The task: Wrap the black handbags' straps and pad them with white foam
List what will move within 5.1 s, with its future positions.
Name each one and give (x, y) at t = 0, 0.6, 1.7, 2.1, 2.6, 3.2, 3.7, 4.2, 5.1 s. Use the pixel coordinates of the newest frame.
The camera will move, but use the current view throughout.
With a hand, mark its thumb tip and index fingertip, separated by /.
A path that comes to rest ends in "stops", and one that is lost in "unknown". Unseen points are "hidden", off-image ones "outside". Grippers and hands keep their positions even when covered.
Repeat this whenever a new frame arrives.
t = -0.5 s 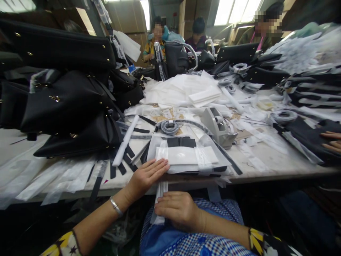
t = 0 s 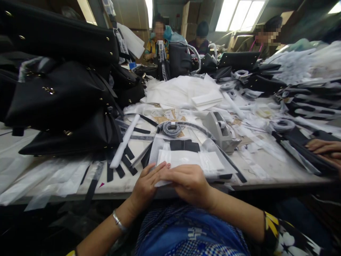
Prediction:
black handbag wrapped in white foam: (186, 161) (180, 150) (182, 153) stops
piece of clear tape: hidden hidden hidden (226, 127) (242, 151) (236, 147) (164, 157) (165, 156) (164, 154)
left hand: (162, 179)/(169, 171) (157, 171)/(164, 166) (165, 178)/(170, 162) (166, 178)/(171, 163) (164, 177)/(170, 164) (164, 178)/(169, 164) (158, 177)/(168, 162) stops
right hand: (172, 178)/(160, 180) (165, 151)/(161, 151) (229, 125)/(231, 131) (227, 122)/(229, 127) (246, 147)/(244, 151) (243, 152)/(237, 152) (164, 156)/(166, 154) (162, 154)/(165, 148) (162, 147)/(160, 136)

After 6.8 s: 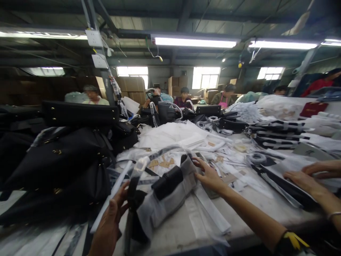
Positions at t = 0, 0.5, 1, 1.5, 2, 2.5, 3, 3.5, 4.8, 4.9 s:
black handbag wrapped in white foam: (163, 198) (162, 193) (164, 177) (169, 185) (168, 189) (171, 189) (158, 179) (158, 179) (149, 195) (147, 194)
brown hang tag with string: hidden hidden hidden (153, 163) (154, 161) (168, 139) (180, 147) (180, 165) (150, 169) (146, 176)
left hand: (119, 199)/(126, 183) (133, 177)/(141, 193) (157, 154)/(156, 153) (152, 152)/(150, 151) (152, 156)/(150, 156) (167, 133)/(164, 138) (184, 122)/(182, 127) (172, 133)/(170, 137) (136, 174)/(137, 174) (131, 176)/(130, 177)
right hand: (196, 173)/(194, 157) (161, 192)/(157, 181) (167, 193)/(163, 183) (170, 195)/(165, 185) (171, 197)/(166, 187) (177, 165)/(177, 152) (182, 155)/(178, 141) (177, 147)/(171, 150) (132, 169)/(136, 172) (131, 169)/(136, 172)

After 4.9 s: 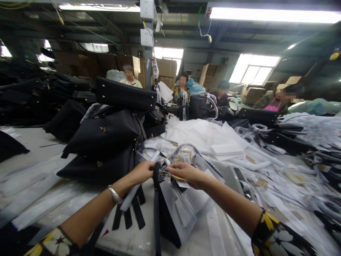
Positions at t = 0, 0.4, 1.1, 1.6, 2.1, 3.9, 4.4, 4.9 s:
black handbag wrapped in white foam: (181, 205) (179, 205) (179, 205) (179, 205) (181, 206) outside outside outside
brown hang tag with string: (180, 180) (157, 177) (143, 180) (143, 183) (136, 193) hidden hidden hidden
left hand: (163, 174)/(160, 174) (147, 175)/(149, 177) (135, 186)/(136, 181) (142, 189)/(140, 185) (143, 191)/(140, 182) unknown
right hand: (165, 168)/(168, 171) (162, 178)/(157, 171) (149, 180)/(146, 179) (150, 184)/(142, 188) (143, 189)/(137, 190) (281, 206)/(254, 180) unknown

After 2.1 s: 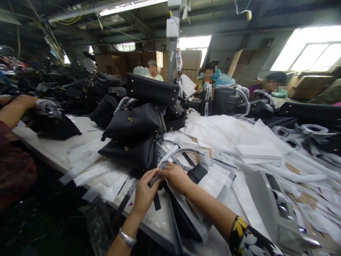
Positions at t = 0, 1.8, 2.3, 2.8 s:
black handbag wrapped in white foam: (198, 198) hidden outside outside
right hand: (162, 176)/(156, 176) (339, 229)/(296, 191) unknown

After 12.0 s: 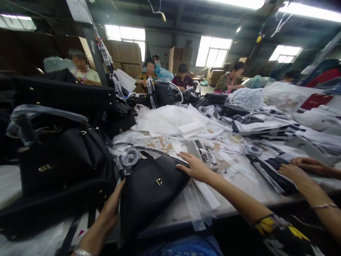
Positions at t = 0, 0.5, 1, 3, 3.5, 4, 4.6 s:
black handbag with gold clasp: (152, 188) (164, 192) (165, 185) (168, 186) (168, 186) (164, 188) (163, 191)
white foam sheet: hidden hidden hidden (169, 135) (161, 132) (166, 182) (165, 186)
left hand: (128, 182)/(133, 183) (141, 176)/(138, 169) (153, 211)/(170, 201) unknown
right hand: (176, 165)/(174, 156) (190, 195)/(185, 171) (187, 202)/(171, 196) (192, 139)/(182, 136) (174, 138)/(166, 133) (175, 204)/(163, 189) (167, 212)/(160, 195)

